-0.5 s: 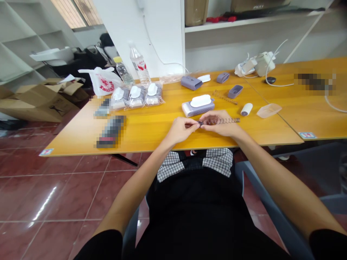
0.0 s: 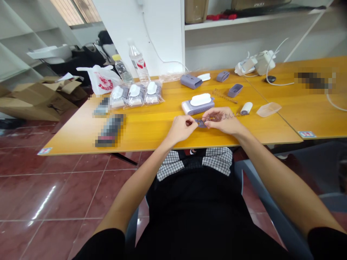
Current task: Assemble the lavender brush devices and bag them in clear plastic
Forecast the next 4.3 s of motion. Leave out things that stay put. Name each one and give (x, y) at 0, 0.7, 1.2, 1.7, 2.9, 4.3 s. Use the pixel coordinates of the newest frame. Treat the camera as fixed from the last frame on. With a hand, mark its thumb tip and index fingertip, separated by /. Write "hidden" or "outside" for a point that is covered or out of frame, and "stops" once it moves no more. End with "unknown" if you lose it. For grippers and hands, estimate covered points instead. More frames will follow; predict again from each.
metal coil spring: (219, 118) (220, 127) (220, 128) (220, 124) (218, 126) (210, 126)
left hand: (195, 124)/(197, 127) (196, 124)/(197, 127) (197, 124)/(198, 128) (198, 126)/(200, 121) (199, 129)/(200, 122) (198, 129)/(201, 124)

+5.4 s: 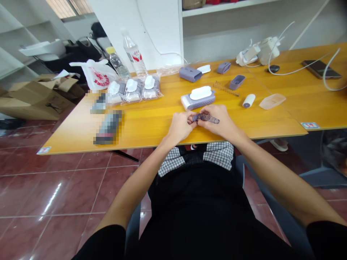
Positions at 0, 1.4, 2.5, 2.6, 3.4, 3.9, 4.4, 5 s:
metal coil spring: (208, 118) (213, 118) (208, 122) (208, 122) (211, 121) (211, 119) (202, 114) (200, 107)
small flat lavender plate: (195, 118) (196, 117) (195, 118) (195, 119) (195, 118) (195, 118) (195, 120) (202, 119)
right hand: (199, 121)/(199, 120) (199, 120)/(197, 116) (199, 119)/(195, 117) (199, 119)/(195, 117) (196, 119)/(194, 116) (196, 121)/(193, 116) (198, 122)/(197, 113) (206, 121)/(204, 112)

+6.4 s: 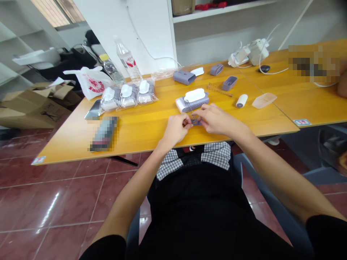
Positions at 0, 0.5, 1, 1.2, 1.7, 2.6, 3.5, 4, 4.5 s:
metal coil spring: (190, 111) (187, 116) (197, 110) (200, 109) stops
left hand: (191, 126)/(190, 126) (190, 125)/(186, 128) (191, 125)/(185, 126) (191, 125)/(184, 126) (191, 125)/(185, 127) (192, 124)/(197, 124) (185, 125)/(185, 117) (185, 125)/(180, 115) (185, 124)/(182, 114)
right hand: (201, 120)/(194, 120) (201, 122)/(191, 117) (207, 119)/(196, 117) (207, 119)/(198, 115) (195, 123)/(196, 121) (197, 120)/(198, 121) (210, 120)/(208, 110) (210, 121)/(211, 109) (210, 121)/(210, 107)

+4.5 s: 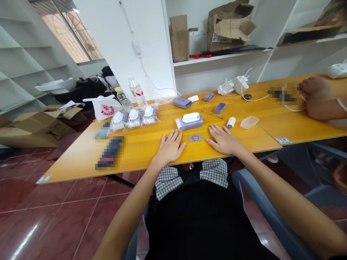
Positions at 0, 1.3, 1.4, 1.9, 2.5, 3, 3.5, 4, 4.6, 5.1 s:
metal coil spring: (197, 126) (197, 126) (197, 126) (197, 126) (196, 130) (191, 129) (197, 134) stops
small flat lavender plate: (196, 138) (196, 138) (196, 138) (196, 138) (198, 141) (192, 140) (193, 149) (194, 153) stops
hollow lavender end cap: (220, 108) (224, 106) (224, 106) (209, 125) (210, 125) (209, 124) (206, 121) (208, 123) (207, 124) (206, 126)
left hand: (185, 143)/(182, 134) (185, 144)/(182, 134) (185, 144)/(182, 135) (192, 148)/(192, 137) (192, 147)/(194, 140) (192, 140)/(189, 126) (192, 140)/(197, 141) (195, 145)/(198, 148) stops

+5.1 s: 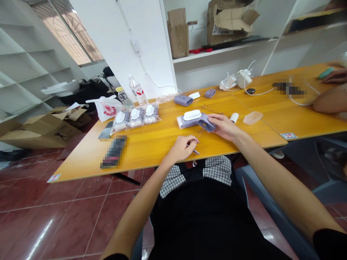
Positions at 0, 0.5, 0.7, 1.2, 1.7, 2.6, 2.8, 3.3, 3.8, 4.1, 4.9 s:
metal coil spring: (199, 134) (199, 135) (199, 135) (199, 135) (201, 134) (206, 128) (206, 128) (206, 128) (206, 128) (209, 115) (207, 117)
small flat lavender plate: (195, 152) (195, 151) (195, 151) (194, 149) (195, 141) (200, 134) (200, 134) (200, 134) (200, 134) (200, 116) (197, 117)
hollow lavender end cap: (207, 123) (206, 125) (205, 124) (205, 125) (210, 121) (214, 119) (216, 119) (219, 118) (219, 117) (224, 113) (222, 114)
lavender brush body with white lid: (190, 118) (190, 118) (190, 118) (190, 118) (190, 118) (190, 118) (190, 118) (190, 118) (191, 118) (184, 121) (181, 120)
left hand: (195, 142)/(199, 144) (195, 142)/(198, 144) (195, 142)/(198, 144) (197, 140)/(196, 139) (202, 146)/(198, 135) (174, 123)/(180, 132) (173, 123)/(177, 132) (190, 133)/(182, 132) (187, 129)/(185, 114) (178, 131)/(178, 116) (176, 130)/(177, 116)
right hand: (207, 119)/(205, 117) (205, 119)/(205, 120) (205, 120)/(206, 118) (204, 125)/(203, 119) (206, 118)/(211, 118) (216, 115)/(217, 116) (217, 115)/(219, 115) (219, 113)/(223, 115) (220, 112)/(223, 112) (224, 110)/(223, 104) (223, 111)/(223, 106)

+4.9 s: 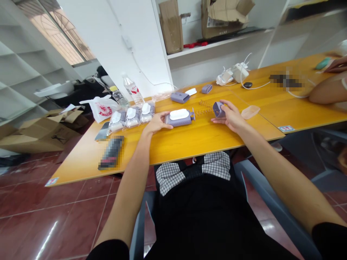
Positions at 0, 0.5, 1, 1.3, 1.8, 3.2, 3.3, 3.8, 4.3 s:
metal coil spring: (203, 113) (203, 113) (203, 113) (203, 113) (204, 118) (201, 118) stops
hollow lavender end cap: (219, 110) (218, 110) (219, 111) (219, 111) (218, 114) (213, 115) (213, 114) (209, 116) (210, 116)
left hand: (173, 128)/(173, 113) (173, 127)/(174, 112) (173, 128)/(173, 111) (173, 129)/(173, 113) (173, 130)/(174, 114) (189, 123)/(185, 113) (190, 124)/(185, 113) (191, 125)/(186, 113) (180, 120)/(173, 106)
right hand: (219, 106)/(219, 101) (218, 106)/(218, 102) (218, 106)/(219, 102) (218, 106)/(219, 102) (214, 109)/(216, 105) (210, 111)/(211, 108) (209, 112)/(212, 107) (206, 116)/(207, 110) (208, 115)/(208, 109)

